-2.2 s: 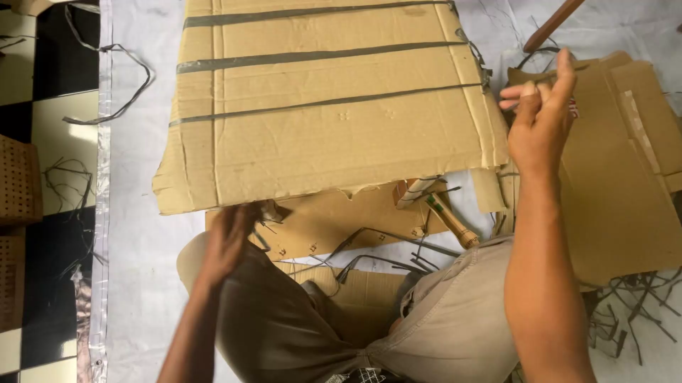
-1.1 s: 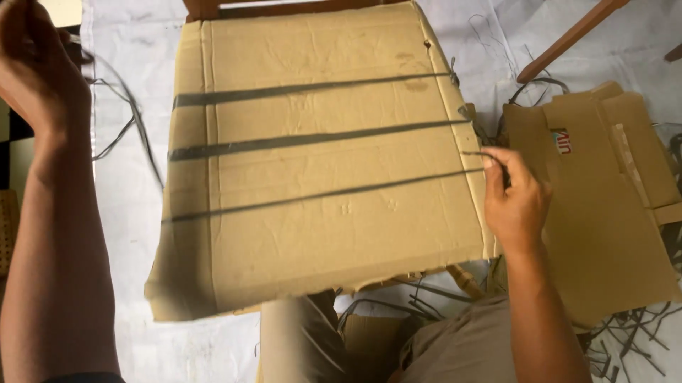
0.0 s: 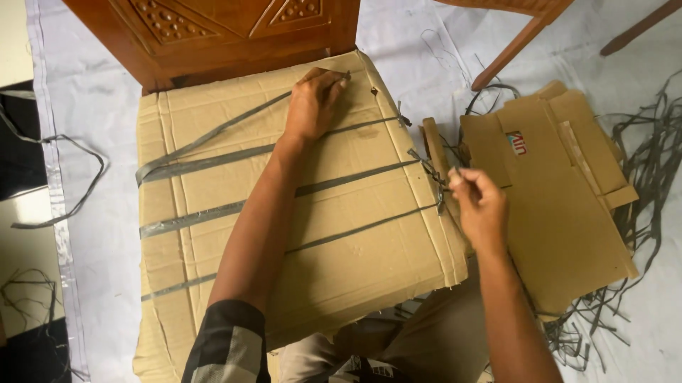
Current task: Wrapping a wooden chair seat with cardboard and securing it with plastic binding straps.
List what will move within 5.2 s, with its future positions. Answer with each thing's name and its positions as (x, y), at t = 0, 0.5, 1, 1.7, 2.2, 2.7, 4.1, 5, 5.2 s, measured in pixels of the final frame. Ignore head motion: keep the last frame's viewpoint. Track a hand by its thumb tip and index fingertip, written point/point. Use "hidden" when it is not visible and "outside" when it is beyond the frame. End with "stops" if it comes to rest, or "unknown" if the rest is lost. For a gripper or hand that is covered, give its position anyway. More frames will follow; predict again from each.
grey plastic binding strap: (208, 136) (206, 138) (202, 136) (198, 137) (176, 141) (222, 101) (239, 109) stops
left hand: (342, 84)/(345, 77) (337, 74)/(341, 76) (333, 82)/(325, 53) (329, 93)/(304, 35) (250, 94)/(251, 84) (148, 126)/(137, 133) (369, 70)/(365, 68) (371, 78)/(370, 75) (371, 72)/(372, 72)
right hand: (454, 182)/(454, 175) (411, 67)/(416, 66) (336, 74)/(336, 68) (332, 85)/(324, 73) (394, 54)/(397, 53) (392, 60)/(394, 57) (386, 61)/(412, 48) (376, 63)/(369, 58) (376, 62)/(371, 57)

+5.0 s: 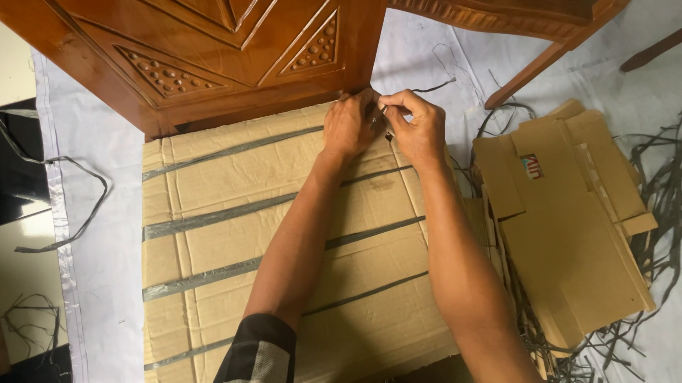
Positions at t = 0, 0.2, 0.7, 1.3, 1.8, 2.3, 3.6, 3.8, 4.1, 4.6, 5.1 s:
grey plastic binding strap: (243, 148) (243, 148) (241, 149) (240, 149) (240, 148) (243, 150) (237, 161) (235, 158) (238, 159) (233, 159) (232, 158)
left hand: (379, 113)/(378, 109) (380, 109)/(380, 107) (374, 123)/(373, 100) (375, 117)/(380, 107) (386, 110)/(387, 110) (376, 97)/(373, 103) (385, 122)/(377, 120) (383, 119)/(374, 118) (384, 120)/(374, 115) (382, 119)/(373, 116) (371, 120)/(378, 118)
right hand: (385, 105)/(378, 102) (385, 105)/(381, 101) (389, 105)/(390, 104) (389, 107)/(389, 117) (399, 99)/(388, 111) (390, 101)/(392, 116) (393, 105)/(403, 105) (399, 99)/(408, 100) (391, 117)/(389, 130) (393, 123)/(390, 118) (385, 123)/(382, 119)

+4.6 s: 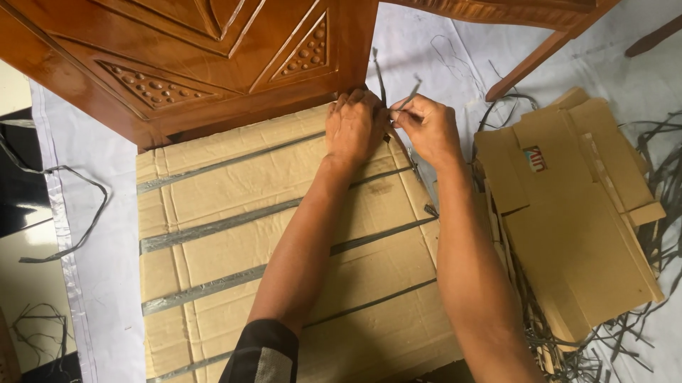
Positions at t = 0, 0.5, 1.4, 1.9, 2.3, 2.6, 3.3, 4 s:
right hand: (398, 116)/(394, 111) (390, 115)/(387, 112) (390, 117)/(387, 117) (387, 112)/(382, 121) (392, 104)/(381, 118) (395, 101)/(388, 110) (396, 119)/(397, 118) (402, 118)/(401, 119)

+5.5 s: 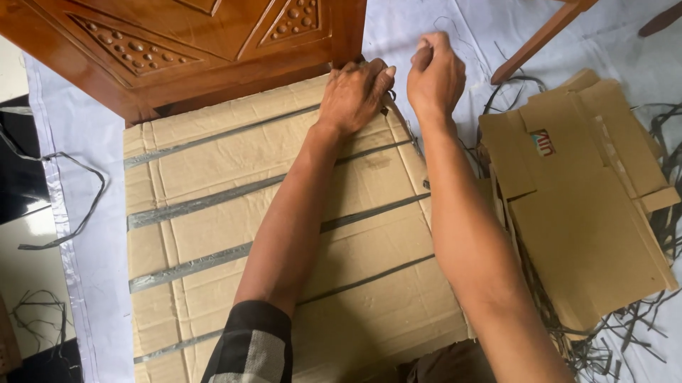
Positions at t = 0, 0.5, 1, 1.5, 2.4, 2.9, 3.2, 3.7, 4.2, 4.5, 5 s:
grey plastic binding strap: (229, 132) (238, 129) (253, 147) (253, 147) (253, 147) (253, 147) (253, 147) (253, 147) (253, 147) hidden hidden
grey plastic binding strap: hidden hidden (388, 379) (388, 379) (388, 379) (388, 379) (388, 379) (388, 379) (388, 379) (408, 311) (389, 278)
left hand: (393, 73)/(381, 86) (393, 68)/(383, 70) (434, 234)/(420, 229) (345, 344)/(346, 319) (331, 340)/(347, 322) (280, 320)/(272, 320) (262, 327)/(261, 324) (267, 321)/(268, 315) (382, 340)/(390, 332) (387, 301)/(388, 289) (355, 292)/(352, 286)
right hand: (429, 52)/(421, 43) (401, 161)/(397, 157) (383, 360)/(374, 313) (385, 325)/(382, 300) (382, 300)/(378, 292) (394, 295)/(378, 296) (395, 300)/(375, 301) (394, 294)/(378, 294) (392, 308)/(397, 301) (439, 319)/(447, 308) (446, 281)/(441, 273)

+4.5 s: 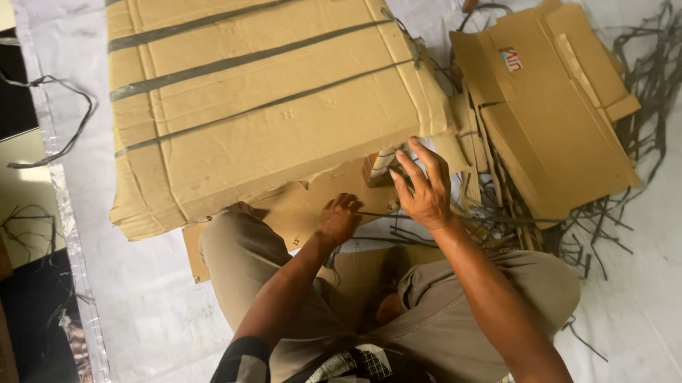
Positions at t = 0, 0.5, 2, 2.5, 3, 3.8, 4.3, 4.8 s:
grey plastic binding strap: (378, 215) (367, 213) (328, 192) (304, 183) (110, 194) (136, 179) (194, 152) (222, 141)
left hand: (361, 217)/(362, 206) (335, 232)/(334, 229) (306, 193)/(310, 191) (196, 208)/(200, 212) (57, 203)/(84, 199) (236, 135)/(235, 129) (334, 97)/(336, 97) (393, 84)/(400, 83)
right hand: (392, 171)/(395, 150) (409, 175)/(403, 166) (353, 189)/(353, 190) (397, 162)/(398, 159) (478, 125)/(466, 108) (459, 113)/(449, 94) (460, 114)/(453, 105) (452, 109)/(448, 101)

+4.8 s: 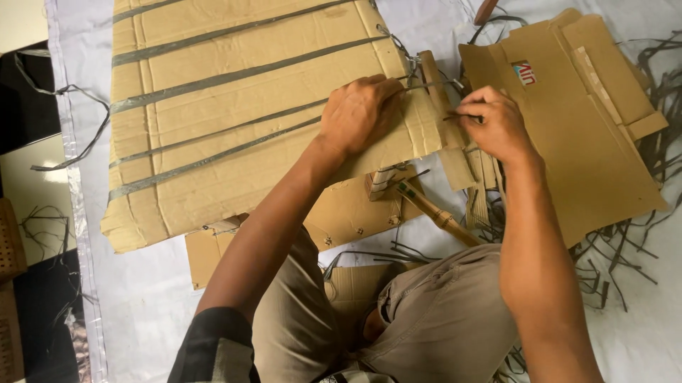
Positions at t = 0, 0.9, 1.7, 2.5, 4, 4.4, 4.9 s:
grey plastic binding strap: (229, 151) (233, 151) (229, 157) (231, 160) (232, 169) stops
left hand: (395, 96)/(403, 96) (399, 98)/(400, 92) (409, 107)/(406, 105) (410, 103)/(411, 82) (414, 98)/(406, 108) (415, 106)/(409, 116) (444, 97)/(438, 105)
right hand: (460, 120)/(456, 112) (453, 91)/(525, 51) (429, 92)/(434, 81) (429, 97)/(430, 102) (431, 94)/(440, 93) (426, 98)/(431, 92) (432, 94)/(432, 98)

